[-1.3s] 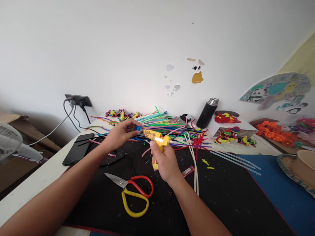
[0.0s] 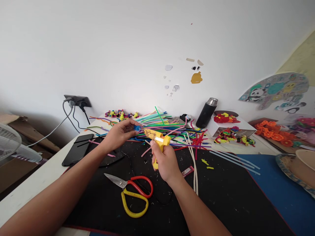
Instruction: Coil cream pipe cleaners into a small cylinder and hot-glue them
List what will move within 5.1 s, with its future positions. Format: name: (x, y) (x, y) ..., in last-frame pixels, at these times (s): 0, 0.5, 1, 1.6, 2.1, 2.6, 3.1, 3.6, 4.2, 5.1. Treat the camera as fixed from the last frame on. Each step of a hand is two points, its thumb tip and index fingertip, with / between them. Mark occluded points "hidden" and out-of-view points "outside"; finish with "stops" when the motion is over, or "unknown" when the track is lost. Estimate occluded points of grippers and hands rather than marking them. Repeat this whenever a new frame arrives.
yellow hot glue gun: (158, 140) (158, 139) (157, 140) (157, 140) (157, 141) (158, 140) (157, 141) (147, 150) (132, 154) (130, 160)
blue and purple pipe cleaner roll: (137, 128) (137, 128) (138, 128) (138, 128) (137, 128) (137, 129) (136, 127) (117, 112) (113, 108) (123, 114)
left hand: (141, 132)/(140, 127) (141, 132)/(140, 126) (142, 132)/(141, 127) (142, 132)/(140, 127) (141, 132)/(139, 126) (141, 132)/(140, 127) (140, 131)/(138, 125) (123, 115)/(119, 113) (116, 111)/(116, 109) (126, 117)/(125, 114)
right hand: (150, 140)/(153, 156) (149, 140)/(153, 155) (149, 140)/(152, 155) (149, 140)/(152, 155) (150, 140)/(153, 156) (150, 141)/(153, 155) (149, 141)/(152, 154) (142, 153)/(145, 157) (124, 163)/(136, 155) (166, 149)/(166, 150)

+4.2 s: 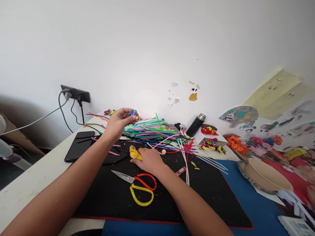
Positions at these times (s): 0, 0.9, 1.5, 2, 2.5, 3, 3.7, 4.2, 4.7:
yellow hot glue gun: (135, 154) (133, 160) stops
blue and purple pipe cleaner roll: (133, 113) (141, 119) (145, 124) (152, 133) (154, 140) (158, 145) (158, 146) (158, 147) (159, 149)
coiled cream pipe cleaner with tail: (163, 151) (163, 152) (161, 153) (159, 153) (151, 162) (161, 150) stops
left hand: (137, 116)/(134, 114) (145, 122)/(141, 119) (151, 128)/(146, 125) (155, 138)/(151, 132) (156, 146)/(153, 140) (161, 149)/(158, 145) (158, 152)/(158, 145) (159, 154)/(160, 148) (162, 157)/(161, 150)
right hand: (130, 161)/(139, 155) (164, 151)/(164, 152) (162, 154)/(161, 153) (158, 154)/(158, 155) (150, 164)/(149, 165) (161, 150)/(160, 151) (161, 151)/(160, 151) (161, 150)/(160, 151) (162, 150)/(162, 148)

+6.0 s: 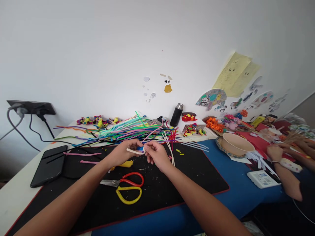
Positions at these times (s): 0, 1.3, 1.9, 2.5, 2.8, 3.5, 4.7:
coiled cream pipe cleaner with tail: (144, 150) (140, 139) (142, 141) (144, 144) (144, 145) (145, 146) (147, 151)
left hand: (143, 154)/(142, 150) (140, 144)/(141, 142) (142, 144)/(143, 145) (144, 148)/(144, 149) (145, 149)/(144, 150) (146, 152)/(144, 147) (144, 152)/(145, 150)
right hand: (144, 145)/(145, 148) (149, 145)/(146, 151) (149, 143)/(149, 147) (145, 145)/(146, 145) (146, 145)/(146, 146) (151, 142)/(149, 147) (148, 146)/(147, 150)

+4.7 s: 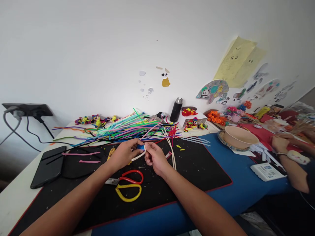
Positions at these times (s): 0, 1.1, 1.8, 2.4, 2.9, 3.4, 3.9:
blue and purple pipe cleaner roll: (141, 147) (142, 149) (142, 151) (139, 156) (141, 153) stops
coiled cream pipe cleaner with tail: (145, 148) (147, 150) (147, 151) (143, 156) (145, 154) stops
left hand: (143, 150)/(143, 147) (115, 123)/(111, 129) (121, 125)/(112, 139) (148, 149)/(147, 152) (115, 124)/(110, 130) unknown
right hand: (146, 143)/(145, 147) (146, 145)/(147, 149) (146, 147)/(146, 152) (141, 151)/(143, 155) (144, 149)/(146, 153) stops

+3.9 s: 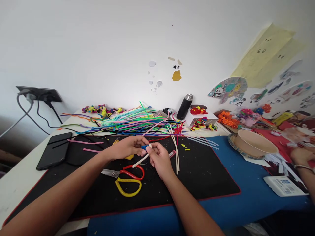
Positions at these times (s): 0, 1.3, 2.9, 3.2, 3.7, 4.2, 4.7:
blue and purple pipe cleaner roll: (144, 149) (148, 145) (145, 141) (146, 142) (148, 144) (148, 145) (144, 135)
coiled cream pipe cleaner with tail: (148, 150) (149, 145) (150, 143) (151, 144) (152, 147) (152, 148) (148, 136)
left hand: (148, 153)/(149, 147) (150, 146)/(147, 146) (147, 144)/(148, 142) (148, 146)/(148, 142) (149, 147)/(149, 145) (150, 148)/(148, 147) (146, 138)/(144, 136)
right hand: (147, 146)/(148, 148) (150, 144)/(151, 145) (152, 125)/(143, 133) (153, 124)/(143, 133) (153, 125)/(143, 134) (152, 125)/(141, 135) (154, 122)/(145, 132)

